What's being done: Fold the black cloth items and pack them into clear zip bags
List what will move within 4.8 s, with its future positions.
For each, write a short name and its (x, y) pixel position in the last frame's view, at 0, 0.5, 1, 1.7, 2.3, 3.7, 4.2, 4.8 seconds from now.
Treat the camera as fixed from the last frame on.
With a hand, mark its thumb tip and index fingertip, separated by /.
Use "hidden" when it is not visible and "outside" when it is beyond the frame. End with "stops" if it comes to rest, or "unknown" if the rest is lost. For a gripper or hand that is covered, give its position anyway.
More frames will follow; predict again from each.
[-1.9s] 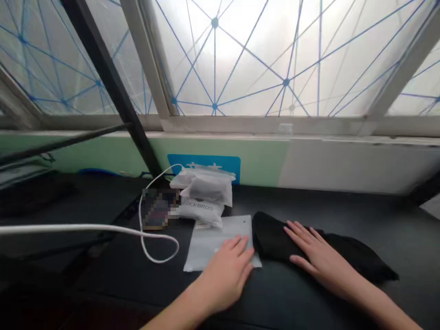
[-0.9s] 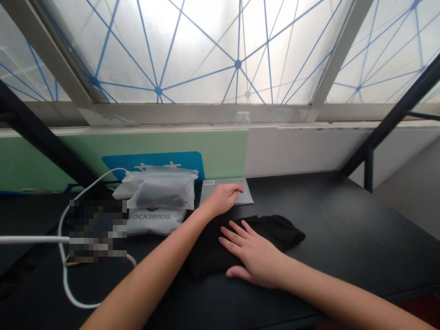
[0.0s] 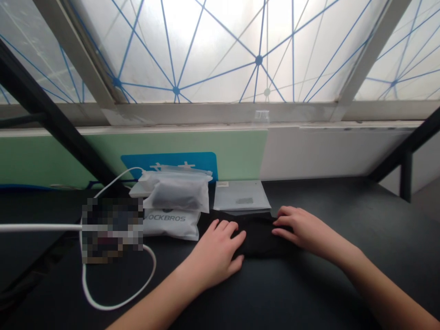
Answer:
black cloth: (254, 236) (264, 247) (273, 259) (277, 275) (259, 242) (253, 240) (252, 253) (249, 247)
left hand: (244, 257)/(247, 238) (250, 253)/(247, 250) (273, 279)/(272, 258) (282, 290)/(294, 292) (250, 251)/(240, 222) (241, 232)/(242, 221) (241, 236)/(250, 238) (238, 237)/(251, 234)
right hand: (274, 231)/(275, 231) (284, 234)/(289, 234) (282, 254)/(288, 248) (295, 250)/(290, 240) (260, 226)/(255, 228) (259, 233)/(259, 222) (267, 257)/(258, 258) (259, 252)/(248, 233)

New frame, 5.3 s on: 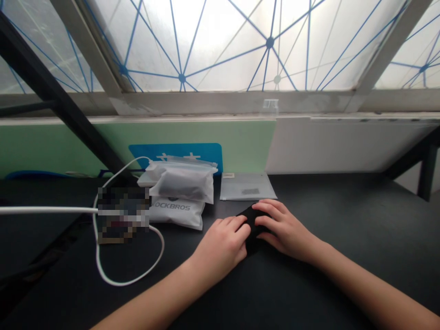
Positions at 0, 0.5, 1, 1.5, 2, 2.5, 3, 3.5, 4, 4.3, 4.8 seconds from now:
black cloth: (252, 229) (252, 233) (251, 229) (253, 227) (264, 222) (269, 213) (267, 213) (267, 218) (260, 220) (261, 225) (262, 233)
left hand: (241, 241)/(249, 234) (242, 241)/(249, 234) (253, 240)/(256, 221) (251, 233)/(251, 228) (264, 208)/(263, 210) (263, 229)/(275, 202) (262, 217)/(259, 216) (258, 220)/(262, 221) (263, 234)/(263, 208) (244, 194)/(245, 191) (251, 210)/(244, 207)
right hand: (261, 231)/(255, 226) (261, 239)/(252, 229) (264, 227)/(254, 221) (259, 227)/(250, 215) (271, 226)/(266, 213) (278, 218)/(272, 206) (265, 224)/(265, 205) (275, 216)/(267, 208) (272, 219)/(262, 216) (273, 220)/(261, 218) (274, 233)/(259, 226)

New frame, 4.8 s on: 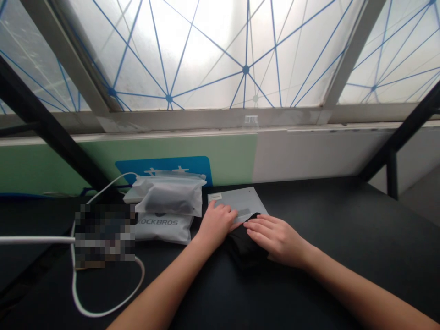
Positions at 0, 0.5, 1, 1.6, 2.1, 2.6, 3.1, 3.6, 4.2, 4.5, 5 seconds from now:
black cloth: (247, 243) (245, 253) (249, 252) (243, 264) (253, 245) (273, 229) (270, 228) (243, 255) (247, 236) (250, 229) (251, 221)
frosted zip bag with small white label: (237, 204) (237, 206) (235, 206) (235, 205) (236, 203) (234, 203) (234, 203) (235, 202) (239, 197) (237, 199) (244, 196)
left hand: (239, 221)/(233, 218) (238, 224)/(235, 224) (234, 223)/(231, 225) (230, 222)/(232, 222) (233, 215)/(233, 218) (235, 219)/(238, 221) (236, 219)/(233, 222) (233, 219)/(236, 221) (238, 219)/(248, 208) (234, 217)/(246, 201) (238, 216)/(241, 217)
right hand: (259, 242)/(245, 236) (256, 257)/(245, 247) (261, 246)/(246, 235) (250, 256)/(239, 251) (263, 242)/(251, 231) (282, 230)/(271, 221) (280, 231)/(275, 223) (254, 250)/(241, 245) (255, 232)/(245, 226) (258, 223)/(250, 216) (263, 218)/(250, 211)

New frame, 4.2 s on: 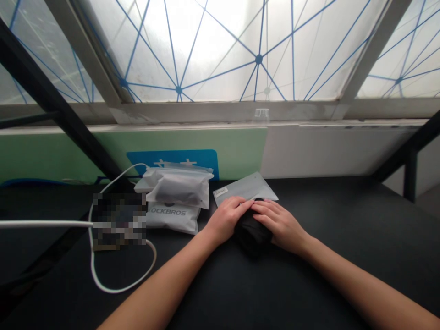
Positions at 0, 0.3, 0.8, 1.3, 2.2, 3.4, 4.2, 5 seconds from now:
black cloth: (253, 229) (257, 223) (257, 215) (254, 216) (257, 212) (259, 212) (263, 213) (267, 216)
frosted zip bag with small white label: (246, 191) (244, 193) (251, 190) (253, 191) (252, 194) (252, 197) (257, 196) (252, 196)
left hand: (245, 213)/(255, 202) (241, 211)/(253, 195) (245, 210)/(247, 210) (244, 210)/(247, 212) (246, 211)/(249, 217) (250, 215)/(251, 210) (258, 220)/(255, 220) (253, 226)/(262, 207)
right hand: (261, 226)/(252, 219) (265, 218)/(256, 210) (269, 213)/(257, 205) (254, 221)/(252, 206) (262, 210)/(260, 203) (256, 218)/(257, 205) (265, 213)/(263, 209) (279, 206)/(277, 204)

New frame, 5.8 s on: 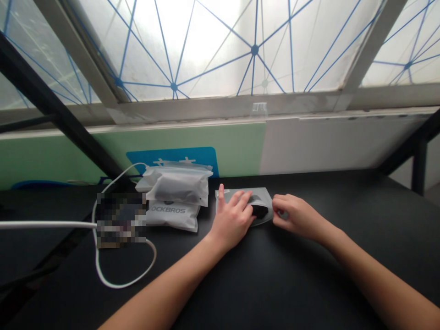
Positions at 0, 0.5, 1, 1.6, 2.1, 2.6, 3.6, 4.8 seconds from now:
frosted zip bag with small white label: (245, 204) (254, 203) (248, 201) (243, 198) (250, 198) (251, 214) (250, 219) (243, 220)
left hand: (255, 216)/(251, 213) (261, 232)/(255, 210) (242, 222)/(240, 225) (228, 207)/(233, 208) (235, 213)/(241, 215) (212, 198)/(214, 200) (259, 247)/(266, 220) (248, 242)/(245, 206)
right hand: (276, 215)/(278, 219) (287, 205)/(287, 206) (261, 203)/(257, 201) (266, 196)/(256, 193) (244, 213)/(243, 217) (283, 187)/(285, 192) (264, 198)/(271, 202) (244, 237)/(243, 207)

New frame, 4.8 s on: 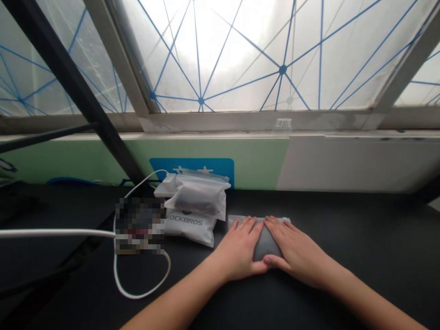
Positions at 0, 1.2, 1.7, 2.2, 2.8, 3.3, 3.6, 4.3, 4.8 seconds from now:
frosted zip bag with small white label: (262, 238) (249, 198) stops
frosted zip bag with dark contents: (198, 196) (198, 196) (198, 196) (199, 200) (264, 262) (254, 228) (249, 226) (251, 224) (266, 225)
left hand: (269, 266)/(265, 224) (275, 312)/(281, 268) (242, 261)/(248, 245) (168, 208)/(165, 198) (232, 257)/(231, 240) (237, 239)/(246, 230) (285, 254)/(287, 250) (284, 245)/(284, 245) (232, 231)/(235, 234)
right hand: (264, 258)/(262, 224) (300, 246)/(299, 222) (279, 240)/(276, 229) (213, 195)/(225, 184) (296, 280)/(293, 269) (287, 248)/(274, 237) (295, 244)/(293, 251) (298, 238)/(308, 252) (305, 234)/(320, 241)

